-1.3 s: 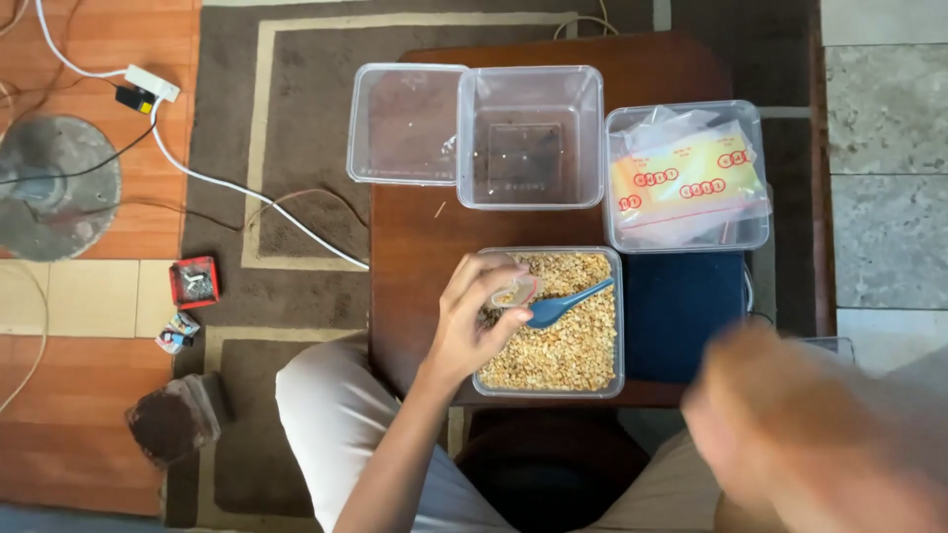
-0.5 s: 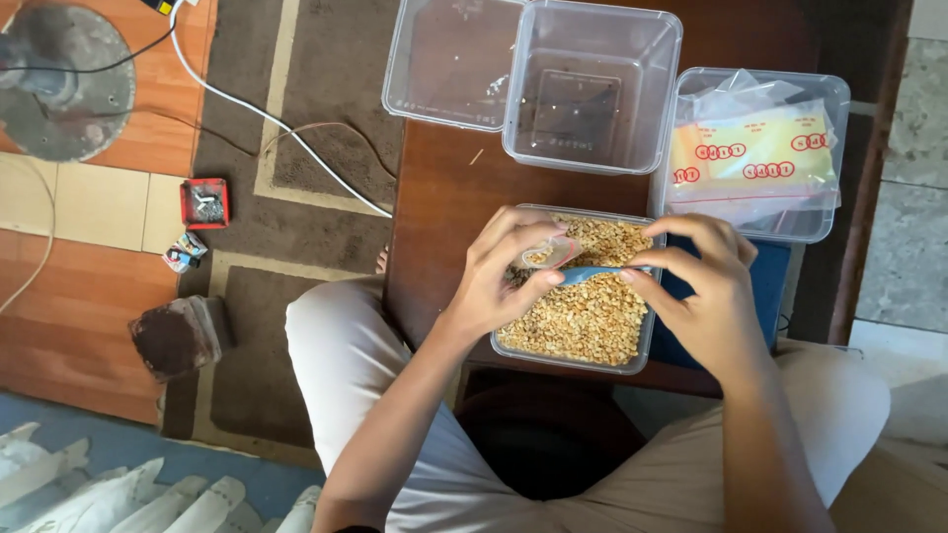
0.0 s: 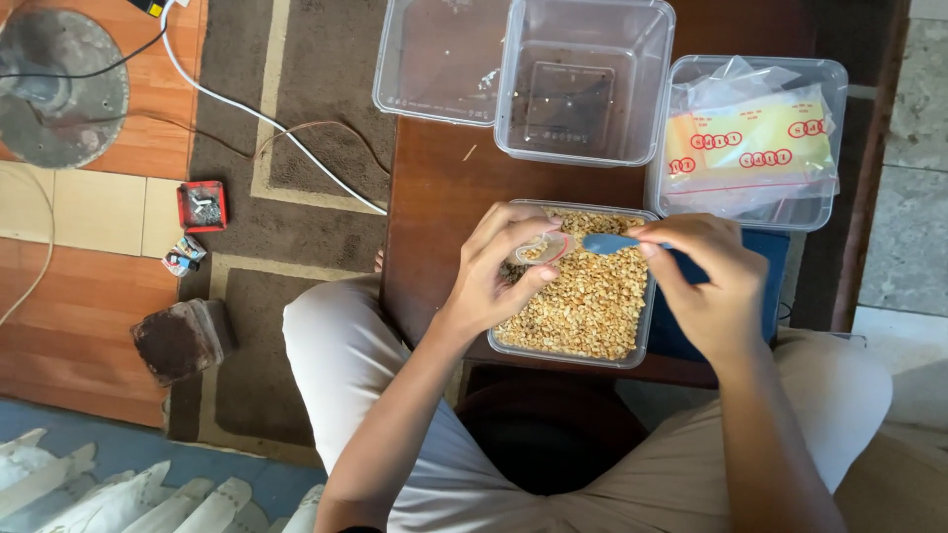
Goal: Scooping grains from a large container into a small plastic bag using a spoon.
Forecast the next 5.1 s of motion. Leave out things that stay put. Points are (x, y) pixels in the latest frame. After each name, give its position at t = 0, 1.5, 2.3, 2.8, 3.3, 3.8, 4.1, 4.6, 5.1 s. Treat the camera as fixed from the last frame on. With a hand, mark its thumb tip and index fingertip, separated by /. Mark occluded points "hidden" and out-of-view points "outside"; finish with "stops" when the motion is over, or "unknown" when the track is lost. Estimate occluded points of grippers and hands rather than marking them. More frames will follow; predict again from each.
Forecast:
blue plastic spoon: (622, 243) (632, 248) (611, 260) (601, 257) (588, 264) (631, 249) (660, 243) (654, 250) (593, 264)
left hand: (557, 269)/(560, 223) (576, 277)/(559, 217) (583, 272)/(578, 225) (554, 257)/(550, 219) (557, 260)/(554, 221) (569, 268)/(555, 218) (583, 281)/(568, 229) (562, 268)/(556, 219) (558, 261)/(558, 220)
right hand: (646, 240)/(641, 237) (662, 227)/(664, 225) (658, 267)/(659, 272) (632, 236)/(628, 236) (616, 244)/(613, 243) (673, 222)/(671, 222) (720, 229)/(721, 224) (717, 252)/(705, 245) (615, 241)/(612, 242)

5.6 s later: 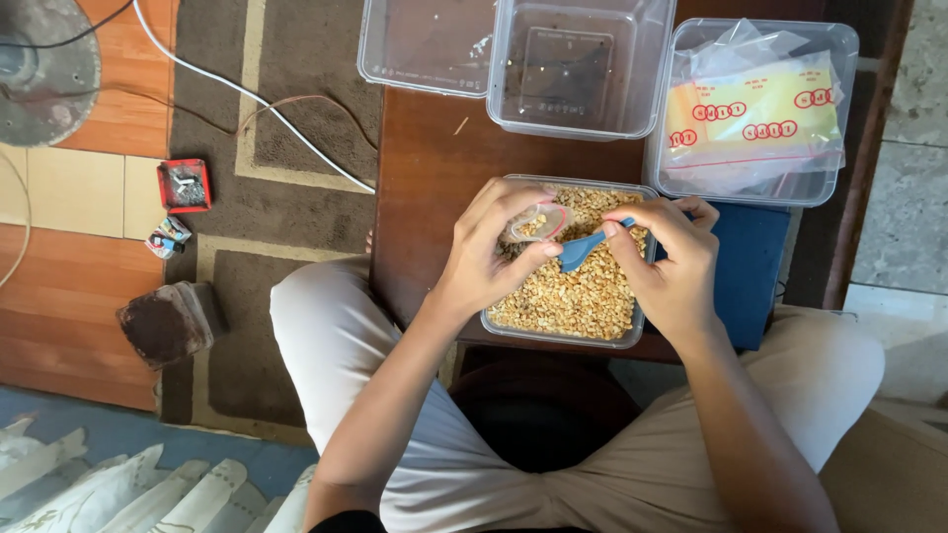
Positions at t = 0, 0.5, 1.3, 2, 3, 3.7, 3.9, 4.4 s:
blue plastic spoon: (592, 241) (635, 221) (623, 233) (622, 218) (624, 217) (617, 227) (635, 220) (611, 236)
left hand: (559, 241)/(552, 195) (562, 246)/(554, 197) (583, 264)/(570, 210) (573, 254)/(561, 198) (552, 242)/(553, 194) (561, 247)/(556, 197) (569, 253)/(558, 200) (582, 267)/(565, 206)
right hand: (609, 217)/(609, 220) (672, 192)/(669, 192) (703, 226)/(694, 228) (653, 200)/(650, 203) (657, 194)/(655, 196) (651, 203)/(649, 200) (675, 191)/(672, 192) (696, 226)/(685, 228)

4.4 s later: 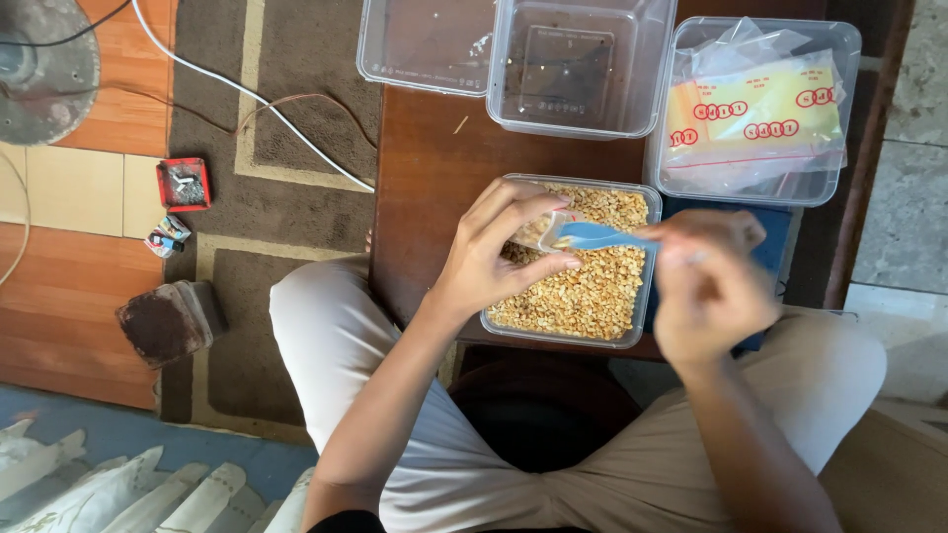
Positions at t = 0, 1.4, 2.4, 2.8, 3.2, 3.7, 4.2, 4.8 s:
blue plastic spoon: (610, 237) (640, 215) (673, 207) (614, 243) (685, 197) (612, 213) (636, 205) (643, 208)
left hand: (581, 268)/(565, 207) (563, 254)/(555, 204) (575, 268)/(562, 207) (584, 272)/(570, 212) (561, 256)/(560, 208) stops
right hand: (696, 228)/(685, 230) (677, 189)/(677, 187) (718, 181)/(723, 181) (687, 239)/(673, 238) (746, 187)/(743, 184) (642, 196)/(638, 201) (674, 185)/(669, 187) (683, 184)/(684, 184)

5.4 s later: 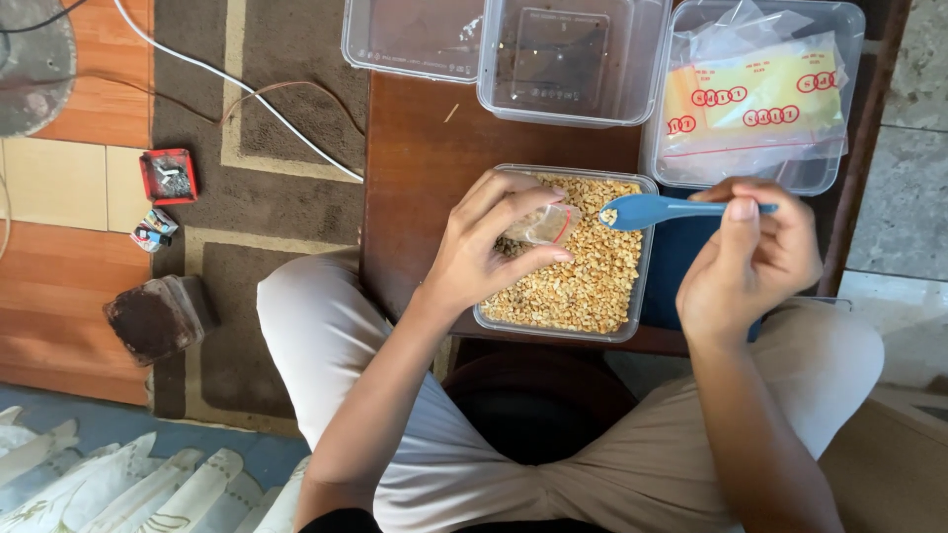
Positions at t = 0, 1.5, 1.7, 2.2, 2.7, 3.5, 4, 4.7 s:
small clear zip bag: (545, 224) (466, 170) (471, 170) stops
blue plastic spoon: (674, 209) (585, 194) (523, 220) (557, 197) (528, 229) (513, 238) (506, 221) (515, 224)
left hand: (570, 261)/(558, 201) (488, 192)/(481, 146) (490, 189)/(486, 146) (491, 187)/(487, 142) stops
right hand: (739, 198)/(735, 195) (622, 193)/(609, 196) (572, 218)/(559, 226) (594, 219)/(577, 233) (558, 248)/(544, 263) (546, 265)/(534, 279) (538, 259)/(523, 268) (549, 261)/(534, 267)

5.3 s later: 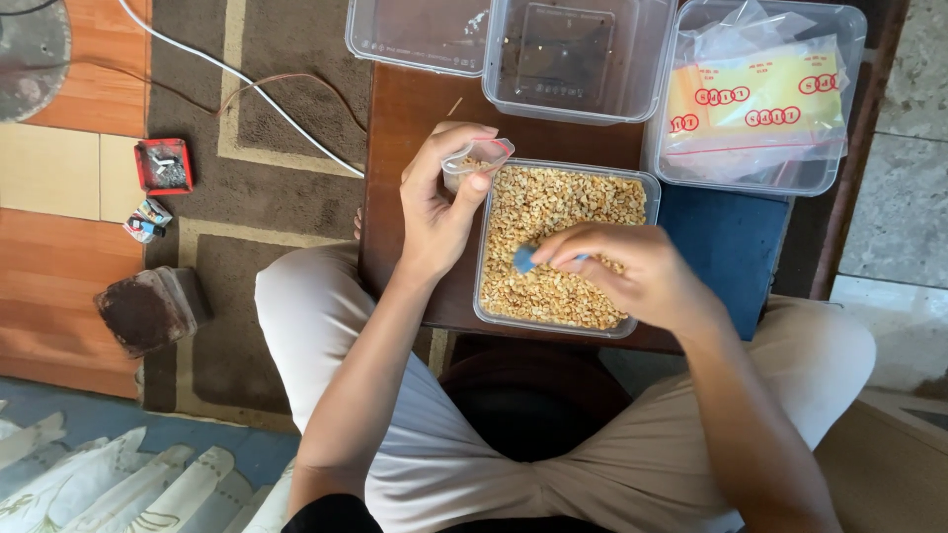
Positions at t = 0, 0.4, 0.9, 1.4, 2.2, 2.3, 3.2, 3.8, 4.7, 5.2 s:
small clear zip bag: (476, 161) (479, 160) (479, 160) (476, 159) (479, 161) (478, 160) (491, 162) (547, 212) (460, 147) (509, 185)
blue plastic spoon: (533, 258) (523, 287) (542, 279) (611, 191) (587, 212) (591, 210) (617, 201) (638, 209) (598, 211) (651, 191)
left hand: (489, 172)/(496, 133) (494, 171)/(501, 133) (492, 170)/(501, 132) (489, 170)/(498, 135) (490, 169)/(499, 133) (492, 169)/(501, 133) (527, 191)/(494, 120) (580, 243)/(567, 185) (463, 149)/(459, 104) (534, 217)/(514, 145)
right hand: (566, 266)/(553, 270) (544, 286)/(526, 286) (572, 261)/(547, 257) (636, 186)/(638, 179) (602, 203)/(596, 199) (606, 203)/(601, 200) (645, 177)/(646, 165) (699, 193)/(695, 192) (623, 201)/(613, 195) (684, 170)/(683, 165)

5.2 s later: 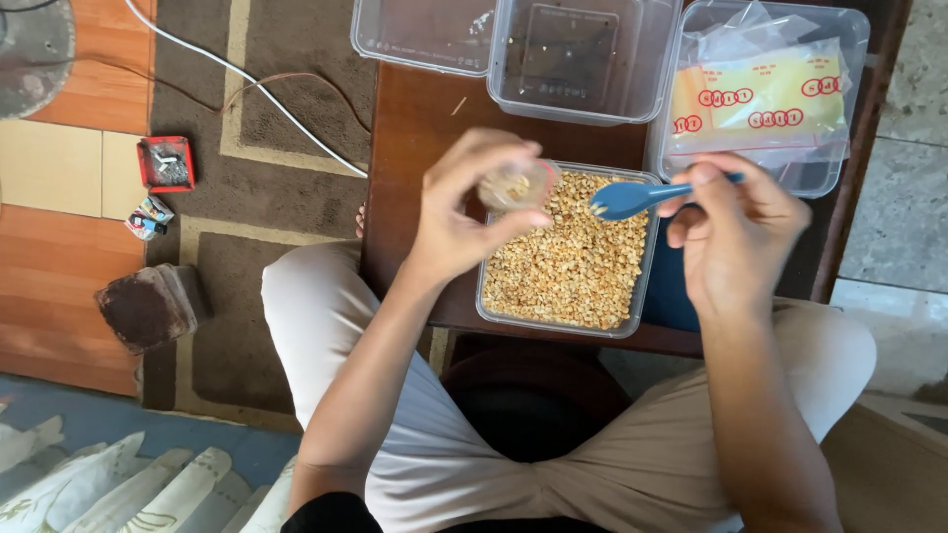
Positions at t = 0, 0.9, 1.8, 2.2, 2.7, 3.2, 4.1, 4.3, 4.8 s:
small clear zip bag: (515, 185) (467, 146) (467, 153) (472, 153) (472, 156) (481, 170) (497, 179) (497, 179) (512, 187)
blue plastic spoon: (655, 194) (564, 267) (598, 219) (602, 214) (599, 223) (621, 213) (614, 211) (598, 220) (630, 207)
left hand: (539, 218)/(521, 146) (490, 165)/(487, 112) (475, 168)/(485, 112) (495, 177)/(488, 112) (484, 175)/(488, 114) (494, 194)/(501, 137) (517, 205)/(522, 149) (520, 203)/(524, 148) (535, 221)/(534, 160)
right hand: (688, 173)/(687, 168) (595, 238)/(591, 241) (623, 202)/(615, 200) (626, 200)/(618, 196) (625, 201)/(618, 195) (649, 190)/(645, 181) (641, 191)/(637, 182) (624, 200)/(618, 194) (665, 181)/(664, 172)

